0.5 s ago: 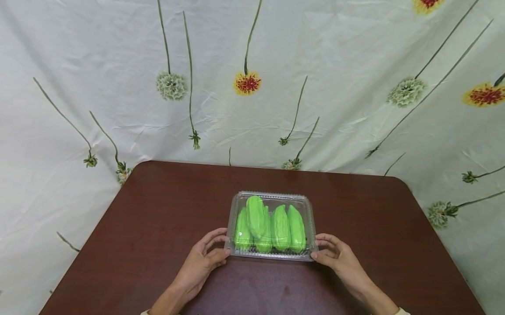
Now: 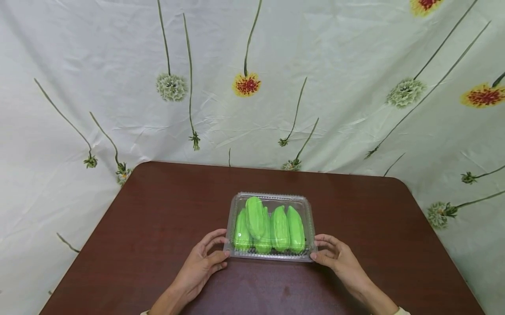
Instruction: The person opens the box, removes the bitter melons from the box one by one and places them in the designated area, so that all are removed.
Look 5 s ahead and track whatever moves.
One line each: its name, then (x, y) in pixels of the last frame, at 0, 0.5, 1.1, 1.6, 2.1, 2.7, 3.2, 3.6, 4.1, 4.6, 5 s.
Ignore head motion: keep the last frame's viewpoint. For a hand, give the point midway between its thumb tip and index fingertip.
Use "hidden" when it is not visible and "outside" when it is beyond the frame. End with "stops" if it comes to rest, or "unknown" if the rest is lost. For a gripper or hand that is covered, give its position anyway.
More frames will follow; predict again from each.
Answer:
left hand: (220, 240) (221, 239) (227, 242) (227, 246) (226, 250) (224, 248) (221, 217) (224, 193) (227, 191) (227, 196) (225, 198)
right hand: (302, 245) (302, 244) (301, 246) (301, 247) (300, 248) (300, 244) (311, 213) (304, 192) (299, 188) (296, 192) (295, 195)

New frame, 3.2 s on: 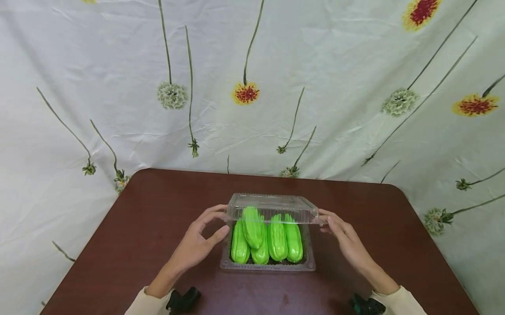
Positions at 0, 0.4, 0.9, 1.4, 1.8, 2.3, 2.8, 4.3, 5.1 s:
green bitter melon: (252, 227) (252, 227) (252, 227) (252, 227) (252, 227) (252, 227) (252, 227) (249, 242) (287, 217)
left hand: (221, 224) (224, 200) (226, 198) (226, 202) (224, 205) (221, 222) (224, 247) stops
right hand: (310, 219) (303, 198) (298, 194) (294, 199) (294, 201) (296, 199) (271, 205) (232, 238) (272, 210)

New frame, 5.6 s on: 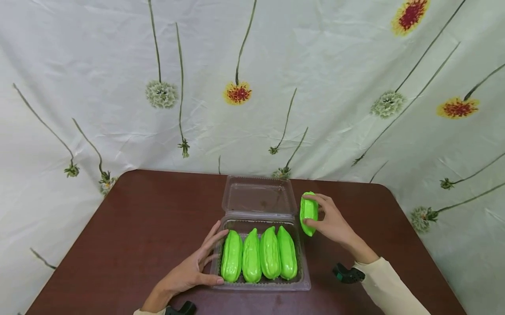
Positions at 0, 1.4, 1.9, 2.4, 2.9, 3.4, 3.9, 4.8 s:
green bitter melon: (309, 214) (318, 224) stops
right hand: (292, 208) (303, 219) (304, 219) (306, 211) (293, 212) (277, 220) (261, 236) (250, 249)

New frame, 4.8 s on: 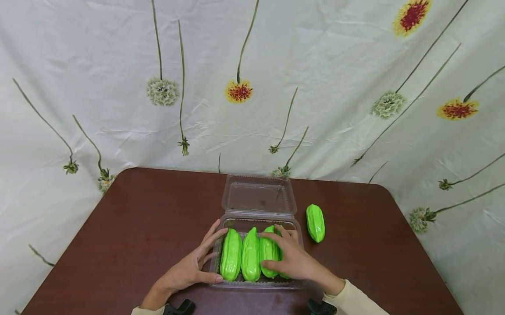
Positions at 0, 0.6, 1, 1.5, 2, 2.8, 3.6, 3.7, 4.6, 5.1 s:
green bitter melon: (269, 252) (269, 251) (271, 247) (278, 238) (297, 225) (331, 218) (333, 223) stops
right hand: (250, 248) (250, 250) (254, 246) (261, 237) (280, 223) (314, 212) (318, 218) (318, 218) (319, 215) (301, 212)

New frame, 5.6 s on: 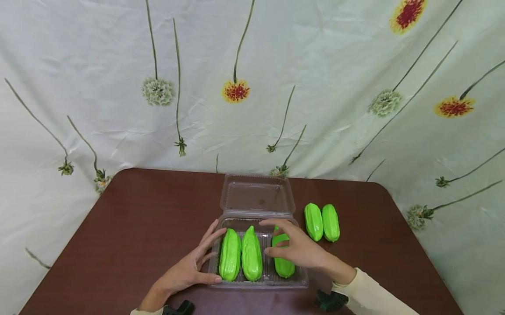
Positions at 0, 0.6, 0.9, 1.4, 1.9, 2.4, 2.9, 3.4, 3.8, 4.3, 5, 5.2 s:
green bitter melon: (252, 255) (252, 255) (251, 255) (250, 255) (262, 238) (283, 223) (313, 214) (340, 213) (350, 218) (349, 221) stops
right hand: (252, 236) (231, 253) (232, 251) (233, 253) (245, 237) (267, 223) (298, 213) (325, 211) (335, 215) stops

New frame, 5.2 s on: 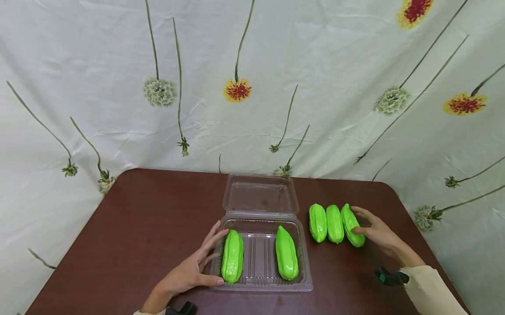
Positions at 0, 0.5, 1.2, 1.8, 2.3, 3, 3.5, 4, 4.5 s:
green bitter melon: (286, 254) (286, 254) (286, 254) (285, 255) (283, 255) (281, 256) (300, 233) (332, 216) (364, 216)
right hand: (340, 217) (325, 208) (273, 238) (264, 250) (262, 253) (260, 252) (278, 227) (313, 207) (348, 204)

